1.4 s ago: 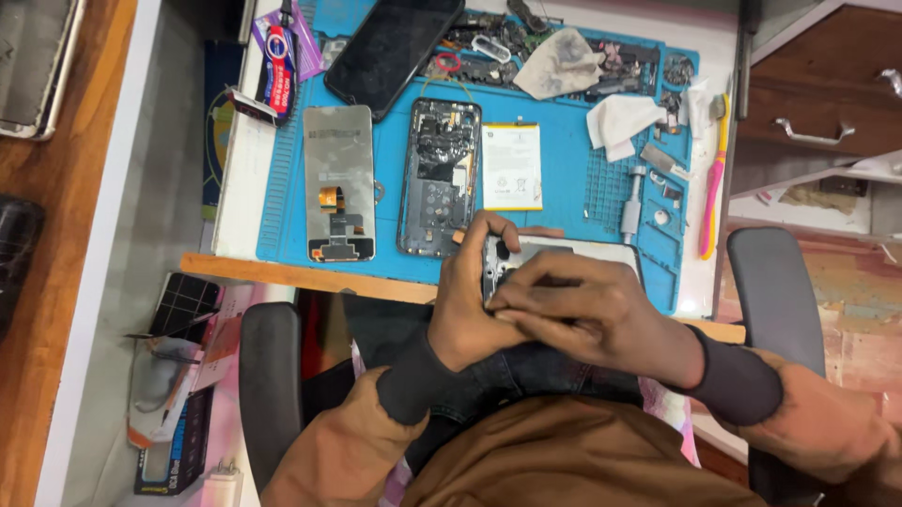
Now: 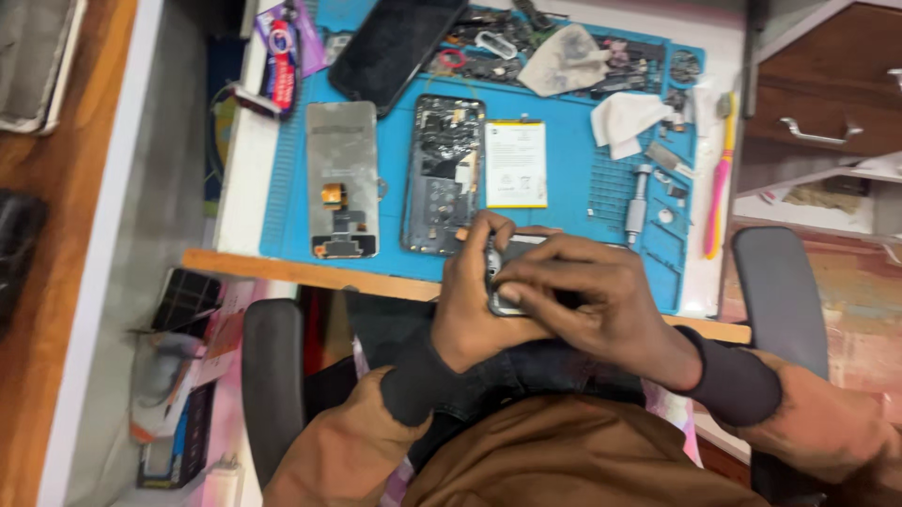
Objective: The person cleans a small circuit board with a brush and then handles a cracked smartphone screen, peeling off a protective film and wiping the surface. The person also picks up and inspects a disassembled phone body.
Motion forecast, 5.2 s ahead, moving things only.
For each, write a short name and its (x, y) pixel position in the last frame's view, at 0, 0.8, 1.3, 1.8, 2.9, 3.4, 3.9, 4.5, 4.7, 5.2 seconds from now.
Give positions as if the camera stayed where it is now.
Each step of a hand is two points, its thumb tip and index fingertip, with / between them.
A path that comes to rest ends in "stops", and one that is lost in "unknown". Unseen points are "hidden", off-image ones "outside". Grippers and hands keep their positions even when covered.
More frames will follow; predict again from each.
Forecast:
left hand: (566, 317)/(506, 246) (571, 323)/(517, 228) (581, 332)/(534, 182) (580, 334)/(547, 224) (568, 338)/(539, 240) (565, 338)/(539, 237) (567, 336)/(535, 234) (565, 332)/(531, 235) (563, 328)/(534, 236) (564, 334)/(539, 239)
right hand: (516, 295)/(505, 276) (528, 301)/(515, 283) (532, 258)/(526, 230) (524, 263)/(520, 237) (520, 302)/(507, 275) (516, 299)/(508, 279) (518, 285)/(514, 266) (526, 321)/(508, 304) (519, 317)/(505, 305) (533, 315)/(509, 306)

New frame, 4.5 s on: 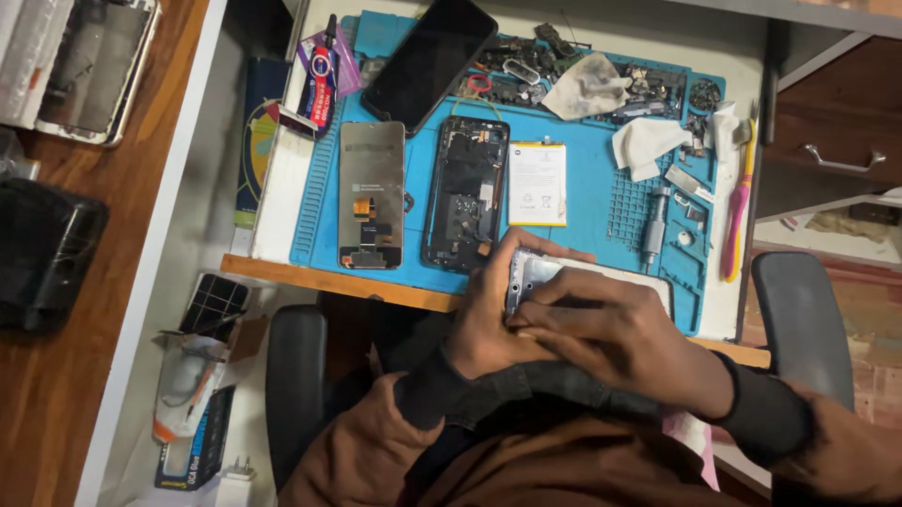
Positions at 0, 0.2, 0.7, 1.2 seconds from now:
right hand: (544, 336)/(526, 319) (537, 332)/(523, 319) (551, 331)/(527, 321) (629, 233)/(613, 246)

